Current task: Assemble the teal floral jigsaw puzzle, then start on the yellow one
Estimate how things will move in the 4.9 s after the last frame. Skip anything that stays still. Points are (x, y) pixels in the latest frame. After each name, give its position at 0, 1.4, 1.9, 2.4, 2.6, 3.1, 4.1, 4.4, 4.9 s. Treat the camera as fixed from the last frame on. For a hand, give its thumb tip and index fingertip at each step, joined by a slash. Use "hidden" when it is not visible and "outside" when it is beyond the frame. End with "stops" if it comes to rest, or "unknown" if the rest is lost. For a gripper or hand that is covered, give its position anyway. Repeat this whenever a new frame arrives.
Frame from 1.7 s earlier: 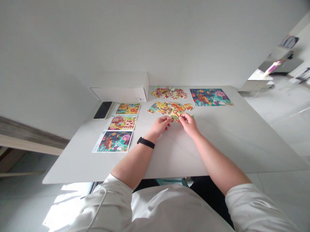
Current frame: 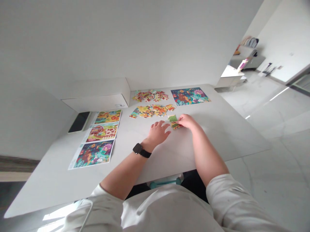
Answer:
left hand: (169, 132)/(170, 125) (172, 132)/(175, 124) (173, 133)/(175, 125) (172, 132)/(174, 124) (163, 123)/(165, 118) (148, 126)/(150, 125) stops
right hand: (175, 124)/(178, 123) (176, 122)/(178, 119) (175, 123)/(173, 119) (174, 122)/(172, 119) (176, 117)/(175, 114) (177, 117)/(176, 113) (175, 118)/(176, 115) (175, 118)/(177, 113) (168, 111)/(167, 106)

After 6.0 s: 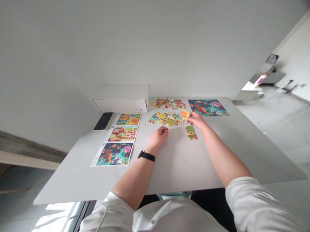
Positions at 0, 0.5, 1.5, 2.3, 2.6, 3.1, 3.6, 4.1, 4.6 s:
yellow puzzle piece with orange lion: (185, 115) (179, 118) (166, 128) (160, 129) (160, 128) (159, 127) stops
orange and yellow corner puzzle piece: hidden hidden hidden (177, 124) (178, 123) (192, 114) (174, 125) (194, 119) (202, 152)
left hand: (166, 132)/(168, 131) (167, 133)/(168, 132) (164, 134)/(164, 126) (156, 133)/(161, 129) (161, 133)/(163, 128) (165, 131)/(166, 126) (173, 128)/(168, 129) (176, 131)/(173, 132) (184, 146)/(185, 143)
right hand: (184, 119)/(188, 118) (183, 120)/(183, 117) (171, 131)/(166, 126) (180, 126)/(179, 121) (178, 126)/(178, 120) (193, 113)/(195, 115) (176, 124)/(177, 125) (195, 117)/(195, 118) (202, 149)/(201, 147)

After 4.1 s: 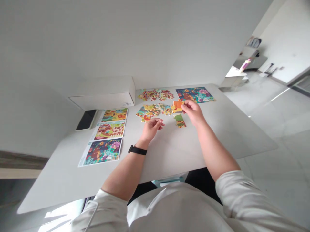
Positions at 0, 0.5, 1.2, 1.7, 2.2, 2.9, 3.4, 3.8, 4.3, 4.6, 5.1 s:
orange and yellow corner puzzle piece: (178, 106) (189, 138) (187, 140) stops
orange and yellow striped puzzle piece: (176, 107) (176, 107) (176, 107) (176, 107) (176, 107) (176, 107) (179, 110) (171, 124) (169, 125) (170, 125) (171, 128)
left hand: (163, 121)/(161, 123) (173, 135)/(174, 132) (181, 152)/(186, 146) (179, 144)/(184, 139) (163, 125)/(164, 122) (164, 125)/(166, 123) (167, 123)/(165, 122) (168, 126)/(164, 124) (170, 130)/(165, 125) (169, 130)/(167, 127) (171, 134)/(171, 125)
right hand: (180, 105)/(181, 106) (190, 135)/(190, 134) (190, 137)/(187, 136) (191, 136)/(189, 133) (190, 118)/(189, 117) (177, 111)/(172, 105) (182, 109)/(184, 110) (172, 127)/(176, 127) stops

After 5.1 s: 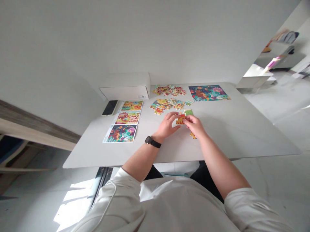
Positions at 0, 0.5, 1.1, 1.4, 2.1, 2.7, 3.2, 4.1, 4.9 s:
orange and yellow striped puzzle piece: (181, 120) (183, 123) (188, 134) stops
left hand: (180, 126)/(181, 117) (182, 129)/(182, 122) (187, 139)/(188, 132) (188, 140)/(188, 134) (187, 138)/(189, 134) (189, 141)/(193, 137) (175, 119)/(176, 113) (173, 119)/(174, 113) (175, 116)/(175, 115)
right hand: (182, 120)/(184, 120) (202, 111)/(200, 111) (199, 134)/(195, 134) (199, 134)/(195, 134) (199, 134)/(195, 134) (199, 135)/(195, 135) (202, 121)/(199, 121) (188, 105)/(189, 102) (189, 105)/(191, 104)

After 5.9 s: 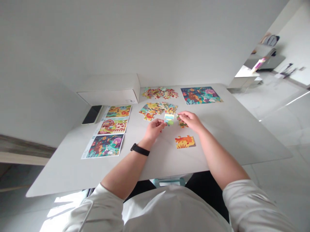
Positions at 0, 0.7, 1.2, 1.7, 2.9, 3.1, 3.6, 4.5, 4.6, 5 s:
light blue and green puzzle piece: (169, 119) (176, 115) (176, 117) (173, 119) (176, 119) stops
left hand: (168, 123)/(164, 124) (151, 113)/(153, 122) (176, 122)/(178, 114) (172, 122)/(174, 118) (175, 122)/(178, 119) (176, 123)/(178, 120) (177, 125)/(178, 120) (176, 126)/(179, 121) (176, 126)/(179, 120) (179, 127)/(180, 120)
right hand: (178, 116)/(177, 116) (177, 118)/(179, 120) (177, 117)/(177, 118) (183, 118)/(180, 117) stops

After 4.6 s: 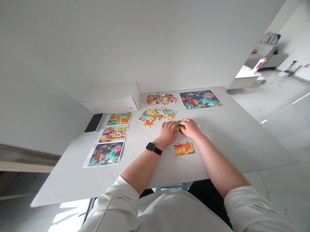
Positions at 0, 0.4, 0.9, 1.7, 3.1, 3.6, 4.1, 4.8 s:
left hand: (176, 132)/(179, 125) (178, 133)/(179, 126) (178, 134)/(179, 126) (154, 127)/(154, 122) (143, 121)/(141, 117) unknown

